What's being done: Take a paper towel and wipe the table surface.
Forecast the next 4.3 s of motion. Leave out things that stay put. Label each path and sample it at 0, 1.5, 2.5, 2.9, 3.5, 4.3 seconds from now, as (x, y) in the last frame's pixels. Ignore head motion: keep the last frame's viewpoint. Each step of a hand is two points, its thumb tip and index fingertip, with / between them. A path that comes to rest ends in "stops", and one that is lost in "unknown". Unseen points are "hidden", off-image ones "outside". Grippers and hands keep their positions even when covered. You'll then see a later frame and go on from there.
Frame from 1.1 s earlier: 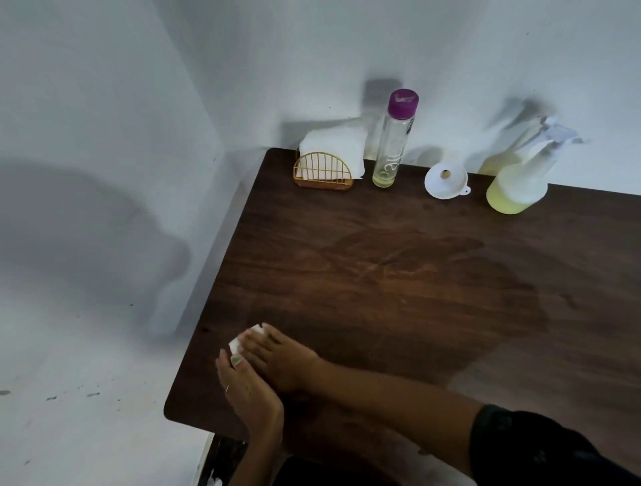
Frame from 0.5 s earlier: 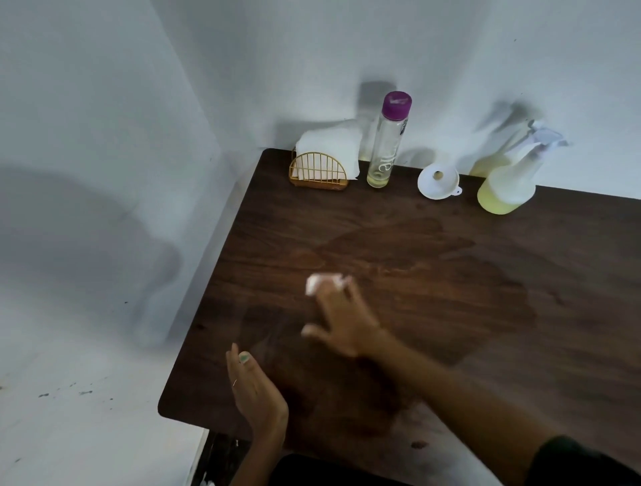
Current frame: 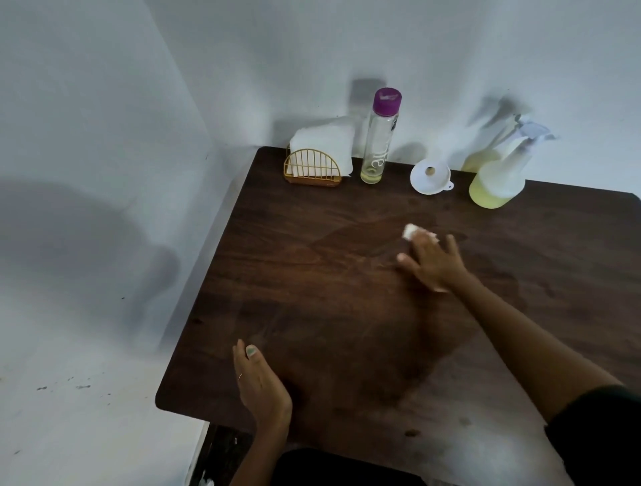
folded white paper towel: (418, 234) (466, 274) (468, 317) (461, 332) (359, 406) (386, 406)
left hand: (245, 349)/(235, 339) (306, 360)/(286, 347) (315, 371)/(299, 356) (319, 369)/(303, 354) (322, 374)/(308, 358) (368, 402)/(380, 401)
right hand: (398, 254)/(414, 231) (446, 302)/(458, 271) (436, 351)/(458, 314) (448, 372)/(454, 332) (338, 471)/(349, 430) (387, 409)/(393, 412)

